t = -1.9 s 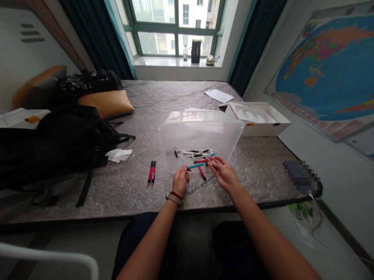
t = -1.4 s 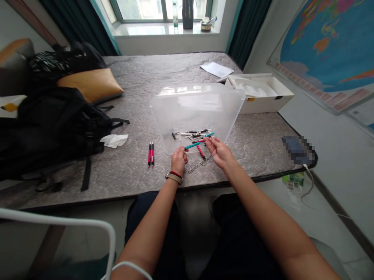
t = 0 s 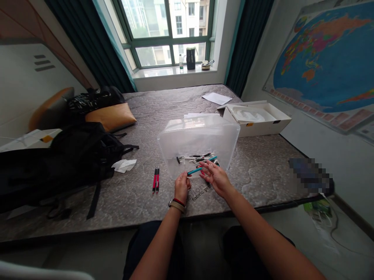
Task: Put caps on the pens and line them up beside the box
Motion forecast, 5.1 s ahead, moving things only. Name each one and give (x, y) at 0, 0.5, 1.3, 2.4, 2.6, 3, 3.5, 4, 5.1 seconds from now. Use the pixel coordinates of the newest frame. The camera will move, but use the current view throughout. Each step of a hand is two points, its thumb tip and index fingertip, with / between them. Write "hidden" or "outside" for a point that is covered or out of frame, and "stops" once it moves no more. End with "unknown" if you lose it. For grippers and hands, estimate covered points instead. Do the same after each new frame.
teal pen with black grip: (195, 171) (194, 170) (194, 171) (192, 173) (193, 173) (194, 174) (198, 176) (203, 171) (203, 171)
left hand: (187, 171)/(190, 177) (185, 170)/(189, 176) (186, 171)/(189, 177) (186, 171)/(188, 178) (186, 171)/(188, 178) (189, 173)/(193, 179) (192, 174)/(195, 181) (192, 174)/(196, 181) (199, 178)/(201, 180)
right hand: (207, 165)/(207, 161) (204, 166)/(203, 164) (206, 164)/(208, 166) (203, 172)/(199, 171) (202, 172)/(198, 171) (201, 173)/(197, 171) (197, 176)/(196, 172) (209, 165)/(206, 160) (209, 164)/(206, 160)

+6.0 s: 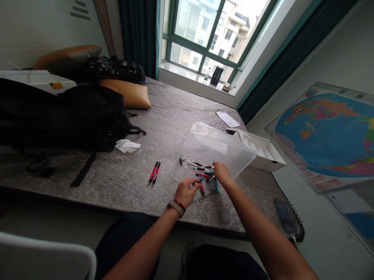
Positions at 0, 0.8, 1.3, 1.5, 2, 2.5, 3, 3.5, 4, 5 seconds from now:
left hand: (201, 184)/(201, 182) (200, 184)/(200, 182) (200, 184)/(200, 182) (200, 184)/(200, 183) (200, 185)/(200, 183) (200, 186)/(201, 186) (191, 194)/(197, 182) (193, 196)/(200, 187) (195, 203)/(206, 186) (197, 180)/(195, 176)
right hand: (214, 167)/(213, 166) (210, 168)/(209, 168) (215, 173)/(214, 172) (209, 177)/(208, 175) (215, 178)/(217, 168) (202, 185)/(199, 182) (206, 189)/(202, 182) (198, 196)/(195, 194) (195, 196)/(194, 196) (197, 188)/(197, 185)

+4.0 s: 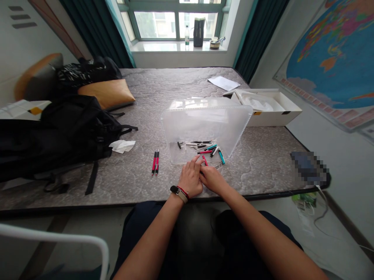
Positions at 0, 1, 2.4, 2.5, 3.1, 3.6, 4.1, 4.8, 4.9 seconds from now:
teal pen with black grip: hidden (196, 163) (193, 162) (192, 161) (192, 162) (191, 160) (193, 162) (211, 162) (211, 162)
left hand: (199, 180)/(205, 161) (193, 158)/(192, 154) (188, 157)/(187, 153) (187, 156)/(186, 153) (184, 155)/(184, 153) (184, 155)/(184, 152) (181, 155)/(181, 152) (209, 172)/(206, 169) (210, 175)/(208, 172)
right hand: (198, 173)/(197, 174) (196, 166)/(196, 163) (197, 162)/(197, 170) (198, 163)/(198, 166) (200, 164)/(197, 171) (197, 166)/(197, 165) (195, 167)/(196, 162) (222, 150)/(223, 148) (219, 152)/(219, 151)

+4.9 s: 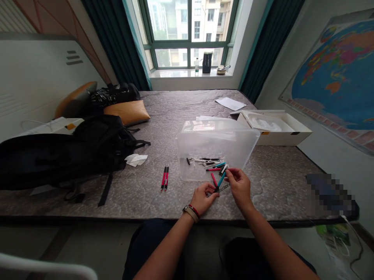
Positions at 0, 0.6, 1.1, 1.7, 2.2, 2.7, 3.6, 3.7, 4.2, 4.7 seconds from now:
teal pen with black grip: (220, 181) (208, 182) (192, 182) (193, 174) (194, 178) stops
left hand: (219, 195)/(216, 191) (212, 184)/(211, 182) (195, 177)/(195, 180) (193, 173)/(197, 179) (193, 177)/(198, 179) stops
right hand: (228, 171)/(228, 170) (209, 175)/(210, 174) (221, 165)/(220, 165) (197, 162)/(194, 160) (212, 161)/(208, 161) (208, 165)/(204, 165) (222, 161)/(219, 160) (221, 160)/(219, 160) (223, 157)/(221, 157) (221, 159)/(219, 160)

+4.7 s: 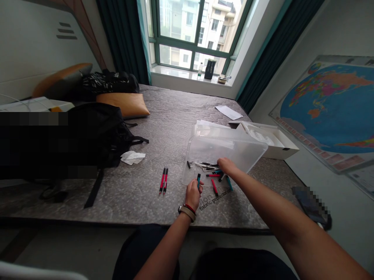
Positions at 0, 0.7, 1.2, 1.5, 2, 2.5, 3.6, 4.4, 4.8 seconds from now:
teal pen with black grip: (199, 181) (198, 181) (199, 181) (199, 181) (199, 180) (199, 181) (207, 183) (211, 188) (211, 190)
left hand: (197, 181)/(202, 184) (198, 181)/(203, 184) (198, 180)/(203, 184) (197, 181)/(203, 184) (197, 181)/(203, 184) (198, 181)/(203, 184) (207, 185)/(210, 188) (209, 190)/(212, 186) (209, 191)/(213, 188)
right hand: (221, 166)/(218, 166) (218, 167)/(216, 168) (219, 166)/(217, 166) (217, 167)/(217, 168) (214, 165)/(214, 167) (214, 165)/(213, 167) (217, 182)/(216, 178) (217, 188)/(216, 192) (218, 186)/(218, 199)

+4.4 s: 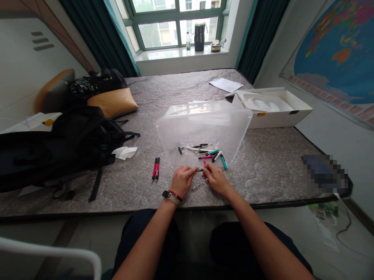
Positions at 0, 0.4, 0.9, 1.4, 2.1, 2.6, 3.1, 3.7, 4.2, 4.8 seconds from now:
teal pen with black grip: (199, 170) (199, 172) (199, 173) (197, 173) (198, 173) (187, 169) (170, 170) (170, 168) (176, 169) (188, 178)
left hand: (196, 173)/(200, 168) (196, 174)/(200, 170) (195, 174)/(199, 171) (194, 174)/(199, 171) (195, 174)/(199, 172) (193, 169)/(194, 168) (155, 161)/(165, 173) (154, 161)/(169, 169) (171, 164)/(177, 166) (189, 180)/(196, 175)
right hand: (204, 170)/(204, 173) (205, 167)/(207, 180) (205, 168)/(207, 178) (203, 170)/(203, 175) (203, 170)/(205, 178) (204, 168)/(205, 180) (194, 176)/(194, 186) (195, 175)/(194, 184) (199, 177)/(196, 180) (194, 180)/(192, 177)

